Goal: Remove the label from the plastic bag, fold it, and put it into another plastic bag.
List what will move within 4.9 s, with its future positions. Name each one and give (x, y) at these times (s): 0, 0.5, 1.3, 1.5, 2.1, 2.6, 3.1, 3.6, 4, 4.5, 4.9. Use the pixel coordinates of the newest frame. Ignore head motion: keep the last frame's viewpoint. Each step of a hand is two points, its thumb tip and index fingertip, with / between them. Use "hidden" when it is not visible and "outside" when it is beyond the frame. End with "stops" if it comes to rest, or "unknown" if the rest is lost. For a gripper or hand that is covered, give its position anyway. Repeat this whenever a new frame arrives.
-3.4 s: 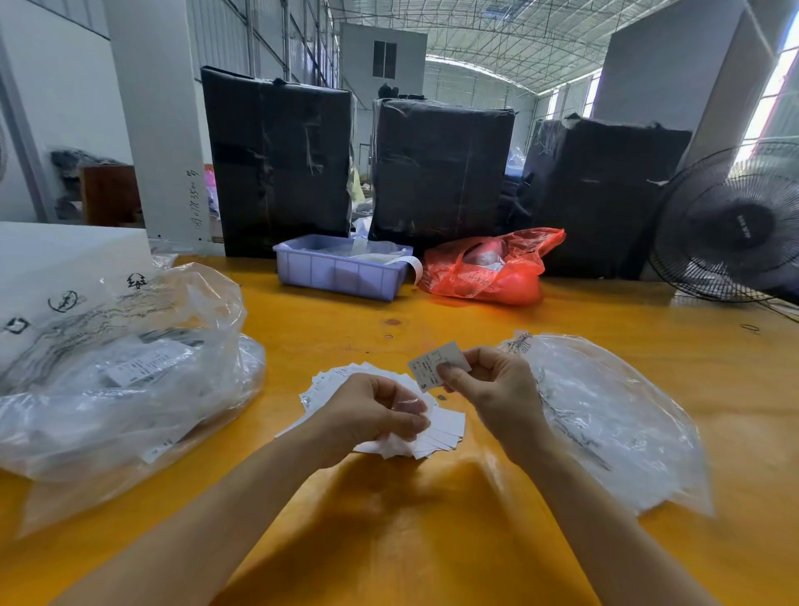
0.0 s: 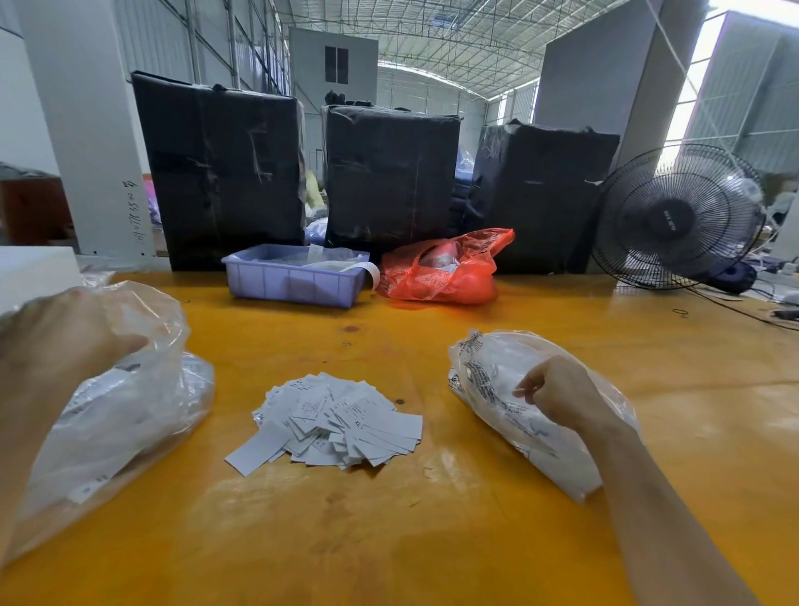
white printed label: hidden hidden hidden hidden hidden hidden (387, 415) (384, 398) (388, 381) (400, 369) (401, 359)
small clear plastic bag: hidden (467, 322) (370, 395) (371, 393) (358, 385) (338, 380) (332, 385) (337, 382) (338, 390) (349, 399) (357, 402)
left hand: (135, 349)/(89, 334) (314, 323)/(295, 290) (375, 407)/(366, 415) (378, 407)/(369, 410) (371, 383)/(365, 393) (344, 365)/(335, 368) (342, 375)/(334, 380) (339, 366)/(333, 376) (346, 371)/(341, 380) (360, 384)/(356, 391) (371, 397)/(365, 395)
right hand: (534, 399)/(517, 397) (485, 334)/(470, 334) (370, 391)/(371, 385) (374, 392)/(373, 386) (370, 395)/(371, 391) (386, 402)/(382, 401) (390, 418)/(391, 407) (391, 411)/(384, 405) (407, 386)/(383, 384) (406, 363)/(408, 357) (399, 364)/(406, 352)

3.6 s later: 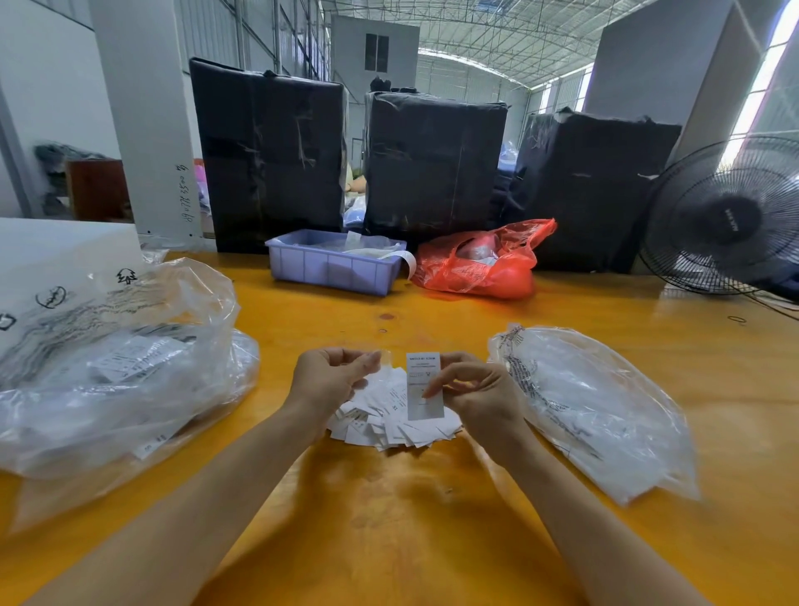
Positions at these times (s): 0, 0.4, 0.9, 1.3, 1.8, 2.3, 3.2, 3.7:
white printed label: (424, 385) (429, 369) (442, 357) (443, 348) (436, 357) (448, 347) (424, 383) (409, 394)
small clear plastic bag: (377, 366) (378, 374) (389, 383) (398, 386) (398, 386) (399, 391) (392, 387) (400, 395)
left hand: (380, 351)/(374, 360) (387, 356)/(381, 364) (400, 370)/(396, 376) (412, 383)/(405, 381) (411, 383)/(407, 381) (412, 386)/(410, 385) (401, 360)/(404, 382) (402, 370)/(402, 385)
right hand: (430, 398)/(426, 392) (446, 375)/(425, 371) (448, 352)/(451, 346) (441, 352)/(448, 341) (432, 360)/(434, 353) (443, 349)/(447, 347) (422, 387)/(424, 382) (422, 380)/(421, 367)

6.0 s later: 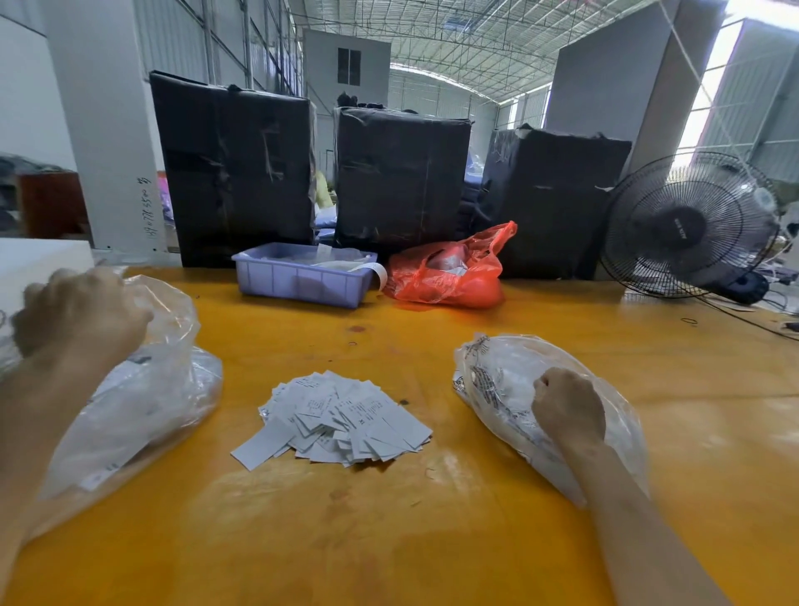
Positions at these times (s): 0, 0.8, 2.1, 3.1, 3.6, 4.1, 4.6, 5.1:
small clear plastic bag: hidden (361, 379) (353, 397) (350, 397) (357, 400) (365, 403) stops

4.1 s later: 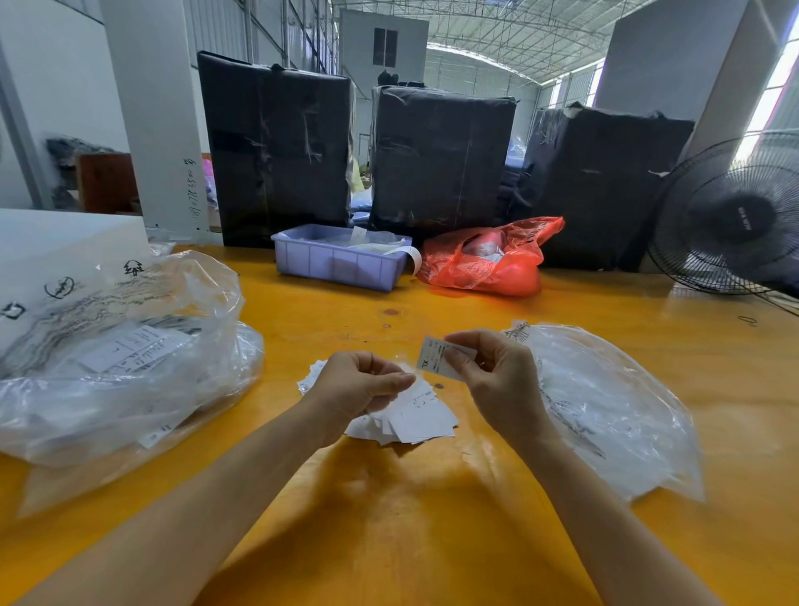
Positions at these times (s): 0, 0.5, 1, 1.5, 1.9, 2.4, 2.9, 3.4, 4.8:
white printed label: (443, 359) (440, 367) (443, 362) (434, 378) (435, 376) (426, 395) (424, 390) (444, 370) (446, 371)
left hand: (412, 381)/(403, 379) (415, 383)/(411, 380) (413, 374)/(415, 381) (413, 374)/(415, 378) (410, 377)/(410, 378) (415, 385)/(414, 380) (415, 365)/(416, 382) (408, 380)/(409, 383) (415, 379)/(416, 387)
right hand: (444, 349)/(442, 339) (440, 355)/(438, 346) (445, 350)/(444, 340) (433, 368)/(431, 360) (437, 368)/(437, 364) (424, 384)/(425, 383) (424, 382)/(427, 368) (445, 355)/(447, 346) (448, 358)/(445, 346)

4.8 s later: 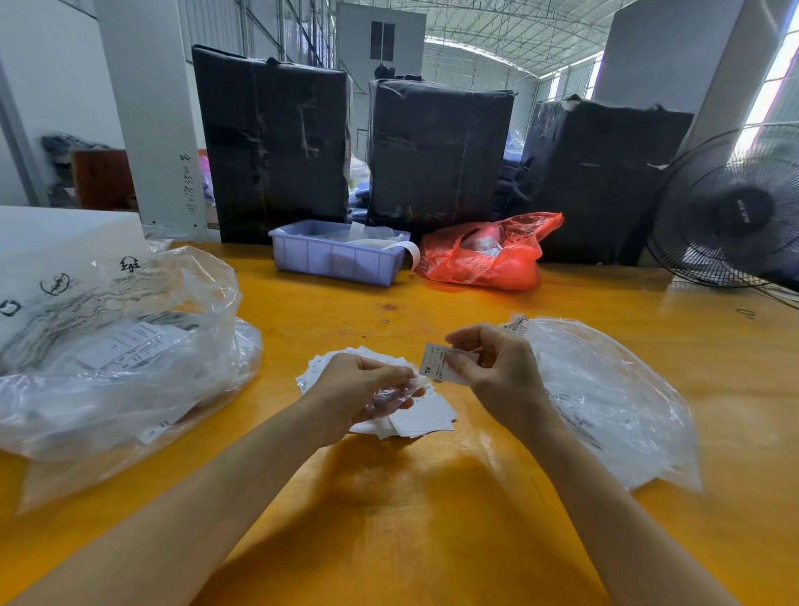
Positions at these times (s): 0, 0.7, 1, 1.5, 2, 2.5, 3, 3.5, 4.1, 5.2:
white printed label: (444, 365) (425, 393) (444, 367) (441, 368) (426, 390) (446, 367) (441, 375) (425, 385) (382, 388) hidden
small clear plastic bag: (399, 392) (404, 394) (402, 391) (402, 392) (406, 394) (403, 391) (403, 390) (409, 389) (380, 390) hidden
left hand: (414, 374)/(415, 381) (417, 376)/(418, 378) (412, 375)/(415, 376) (414, 374)/(415, 378) (418, 380)/(418, 378) (415, 382)/(411, 375) (416, 383)/(408, 372) (425, 390)/(417, 375) (402, 348)/(401, 356) unknown
right hand: (446, 353)/(443, 340) (422, 383)/(423, 369) (446, 354)/(445, 344) (441, 357)/(440, 347) (423, 378)/(422, 366) (448, 355)/(446, 344) (440, 363)/(437, 350) (428, 367)/(430, 350) (393, 382)/(395, 373) (571, 392)/(575, 397)

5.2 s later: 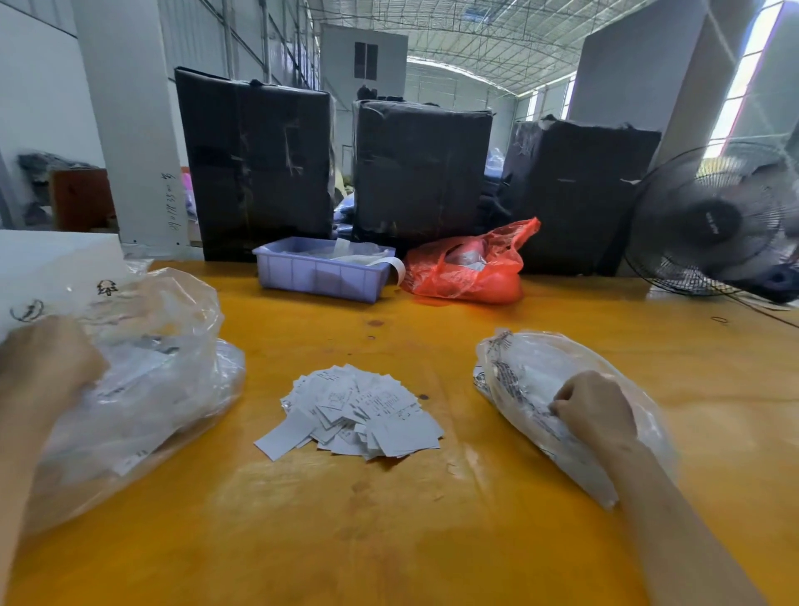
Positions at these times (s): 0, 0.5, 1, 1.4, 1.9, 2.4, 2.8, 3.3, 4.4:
white printed label: hidden hidden hidden hidden (420, 419) (398, 391) (395, 387) (408, 402) (427, 369)
small clear plastic bag: hidden hidden (392, 406) (356, 388) (360, 390) (375, 385) (372, 388) (379, 389) (399, 399)
right hand: (555, 405)/(559, 410) (559, 382)/(560, 407) (395, 385)/(393, 412) (391, 451)/(399, 412) (415, 406)/(415, 402) (400, 408)/(398, 385) (396, 404)/(394, 394) (420, 396)/(415, 395) (428, 361)/(434, 357)

